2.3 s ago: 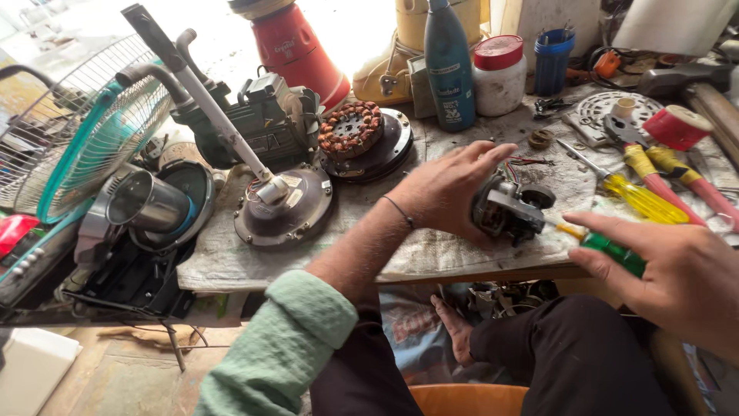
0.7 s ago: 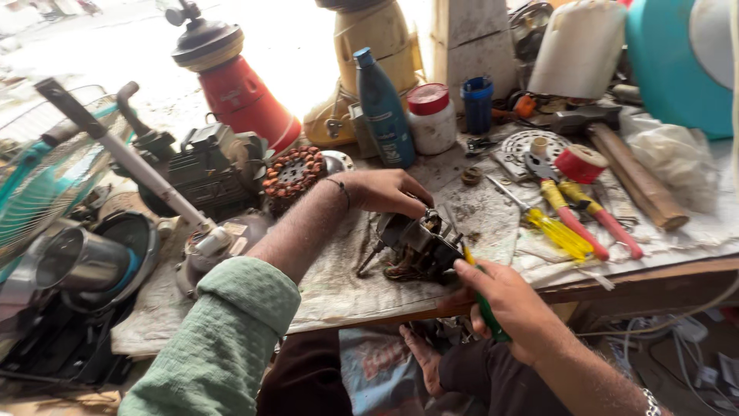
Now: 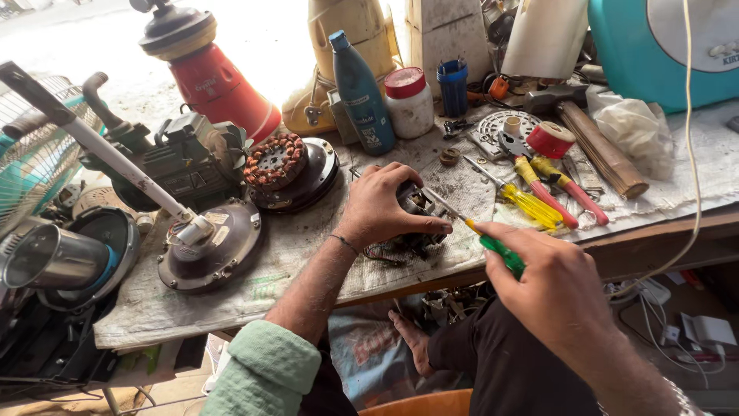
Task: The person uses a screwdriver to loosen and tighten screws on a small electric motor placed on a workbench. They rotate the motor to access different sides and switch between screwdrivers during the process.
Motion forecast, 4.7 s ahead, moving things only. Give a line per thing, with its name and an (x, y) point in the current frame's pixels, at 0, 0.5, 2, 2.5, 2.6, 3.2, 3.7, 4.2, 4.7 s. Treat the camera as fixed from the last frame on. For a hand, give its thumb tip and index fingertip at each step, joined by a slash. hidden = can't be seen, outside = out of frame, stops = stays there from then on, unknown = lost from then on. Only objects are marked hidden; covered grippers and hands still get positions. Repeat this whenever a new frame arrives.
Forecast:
green-handled screwdriver: (485, 238) (474, 234) (470, 233) (472, 233) (472, 233) (471, 231) (464, 221) (478, 221) (475, 218)
left hand: (446, 232)/(415, 188) (448, 223)/(420, 194) (416, 189)/(421, 190) (415, 186)/(423, 187) (413, 186)/(425, 187) (415, 191)/(425, 189) (425, 183)/(428, 185) (426, 182)/(431, 185) (424, 170)/(424, 172)
right hand: (488, 252)/(486, 224) (472, 249)/(464, 223) (471, 247)/(468, 222) (471, 249)/(474, 221) (472, 249)/(475, 224) (475, 250)/(474, 221) (477, 251)/(461, 218) (476, 235)/(470, 208) (472, 228)/(480, 211)

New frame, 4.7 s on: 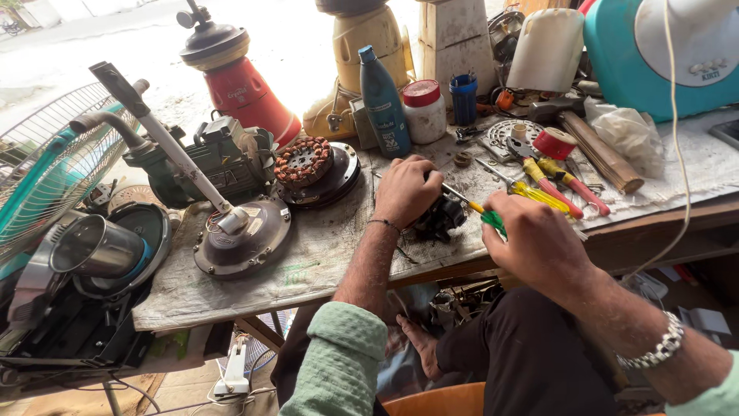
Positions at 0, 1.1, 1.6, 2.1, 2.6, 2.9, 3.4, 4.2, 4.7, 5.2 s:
small electric motor: (436, 214) (431, 217) (420, 211) (420, 215) (433, 220) (435, 217) (426, 210) (430, 209) (432, 209) (440, 212)
green-handled screwdriver: (486, 215) (479, 222) (470, 209) (475, 217) (472, 210) (485, 213) (502, 229) (474, 254) stops
left hand: (435, 174)/(435, 177) (434, 178)/(432, 185) (419, 177)/(435, 175) (421, 181)/(427, 183) (439, 181)/(434, 177) (437, 175)/(435, 173) (424, 239)/(428, 164) (436, 245)/(430, 169) (435, 241)/(424, 175) (443, 246)/(433, 175)
right hand: (484, 224)/(491, 209) (474, 231)/(470, 209) (483, 230)/(474, 209) (485, 234)/(465, 209) (493, 235)/(474, 210) (473, 218)/(469, 198) (503, 244)/(491, 214) (476, 265)/(469, 242) (471, 266)/(469, 242) (500, 277)/(461, 242)

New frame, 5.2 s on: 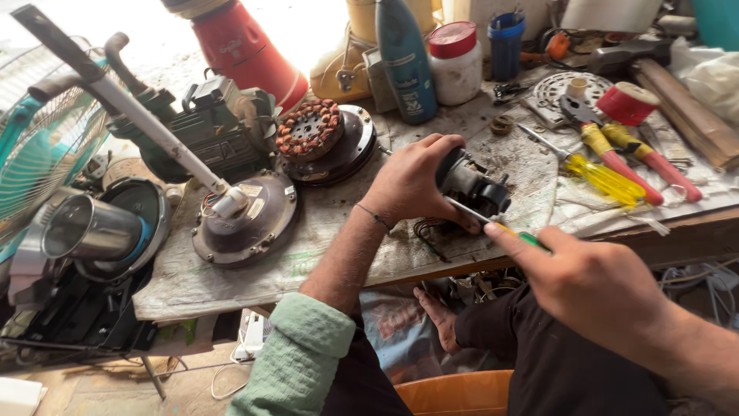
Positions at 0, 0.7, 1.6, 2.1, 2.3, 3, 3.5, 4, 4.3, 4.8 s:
small electric motor: (468, 187) (450, 185) (461, 197) (452, 195) (453, 191) (451, 189) (456, 186) (448, 188) (440, 185) (436, 185)
green-handled screwdriver: (510, 233) (505, 235) (515, 241) (501, 239) (505, 235) (513, 158) (527, 165) stops
left hand: (470, 226)/(461, 142) (433, 214)/(458, 131) (446, 234)/(457, 156) (443, 236)/(451, 154) (439, 233)/(456, 151) (392, 183)/(404, 166) (400, 210)/(405, 206) (411, 232)/(403, 227) (433, 233)/(424, 234) (436, 220)/(452, 153)
right hand: (537, 264)/(492, 223) (521, 268)/(482, 228) (544, 284)/(499, 237) (506, 270)/(483, 235) (511, 262)/(488, 229) (493, 212)/(515, 160) (528, 198)/(541, 166) (530, 209)/(541, 185) (508, 220)/(500, 210) (446, 285)/(460, 266)

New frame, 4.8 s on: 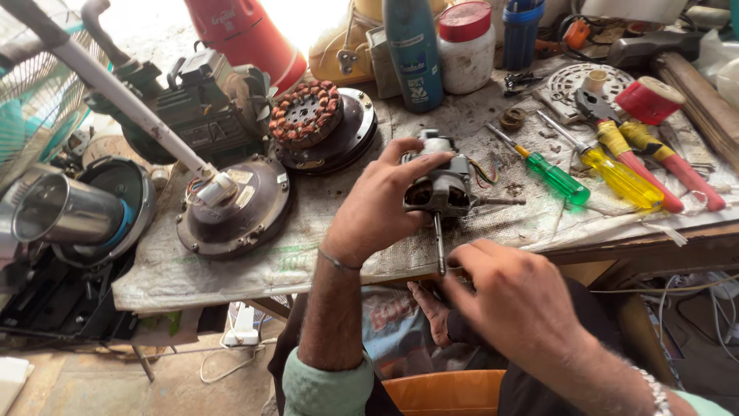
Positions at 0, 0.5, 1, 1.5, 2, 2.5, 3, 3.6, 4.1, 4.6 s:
small electric motor: (438, 179) (444, 177) (442, 180) (444, 180) (442, 180) (441, 180) (446, 177) (450, 180) (452, 177) (457, 172)
pliers with red and yellow handles: (630, 142) (630, 142) (630, 142) (630, 142) (630, 142) (630, 142) (630, 142) (649, 124) (528, 210) (479, 229)
left hand: (436, 215)/(458, 146) (478, 230)/(411, 184) (449, 238)/(428, 139) (451, 234)/(424, 144) (453, 236)/(421, 148) (453, 237)/(419, 148) (462, 228)/(418, 145) (451, 233)/(431, 136) (455, 220)/(439, 141) (459, 220)/(439, 137)
right hand: (443, 283)/(458, 264) (504, 226)/(522, 213) (523, 201)/(518, 197) (522, 198)/(537, 195) (529, 201)/(542, 195) (533, 197)/(544, 191) (622, 161)/(665, 157) (659, 144)/(666, 153) (535, 255)/(529, 242) (500, 267)/(496, 263)

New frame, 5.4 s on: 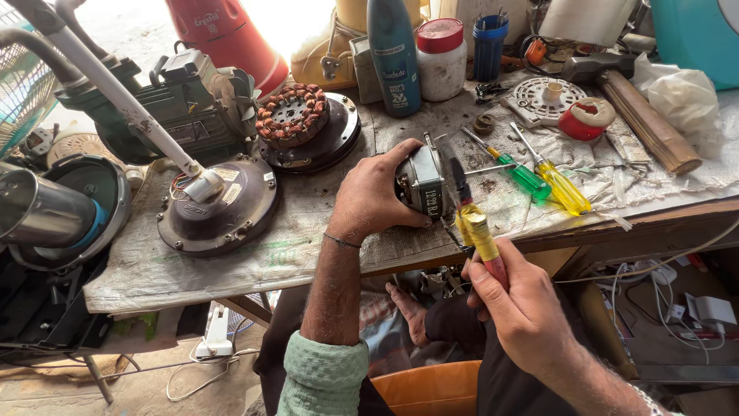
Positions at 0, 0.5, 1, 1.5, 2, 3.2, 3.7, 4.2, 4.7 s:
small electric motor: (423, 183) (434, 178) (436, 174) (436, 183) (433, 189) (432, 189) (430, 189) (428, 190) (433, 179)
pliers with red and yellow handles: (476, 226) (486, 225) (462, 231) (588, 146) (586, 154) stops
left hand: (424, 224)/(420, 143) (435, 222)/(419, 141) (435, 218)/(415, 138) (425, 230)/(432, 141) (415, 233)/(435, 147) (414, 236)/(435, 147) (413, 233)/(433, 148) (412, 235)/(431, 149) (463, 199)/(409, 129)
right hand: (475, 267)/(470, 273) (487, 259)/(479, 264) (494, 268)/(495, 255) (581, 162)/(607, 144) (515, 201)/(522, 187) (518, 201)/(525, 198) (511, 200)/(518, 200) (509, 200)/(517, 204) (514, 191)/(524, 212)

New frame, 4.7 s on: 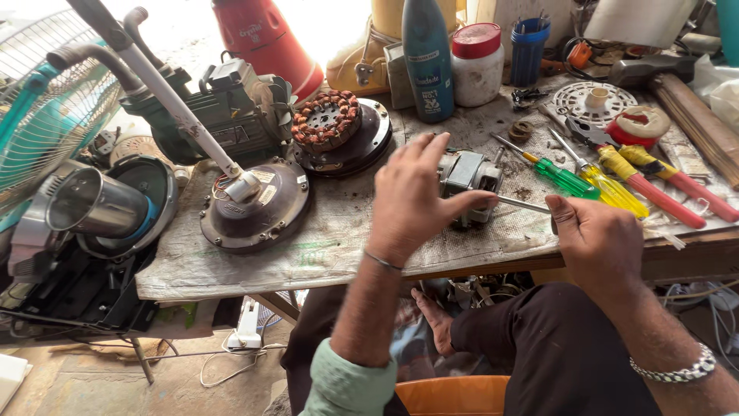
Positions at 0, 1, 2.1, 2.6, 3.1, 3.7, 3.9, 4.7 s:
left hand: (495, 207)/(441, 135) (470, 251)/(462, 235) (379, 221)/(379, 211) (372, 204)/(370, 207) (371, 197)/(368, 206) (374, 195)/(365, 208) (376, 210)/(371, 202) (374, 206)/(371, 205)
right hand: (551, 201)/(561, 223) (516, 219)/(509, 197) (506, 204)/(526, 172) (497, 211)/(514, 166) (497, 214)/(516, 167) (503, 218)/(518, 170) (511, 212)/(519, 172) (515, 205)/(518, 190)

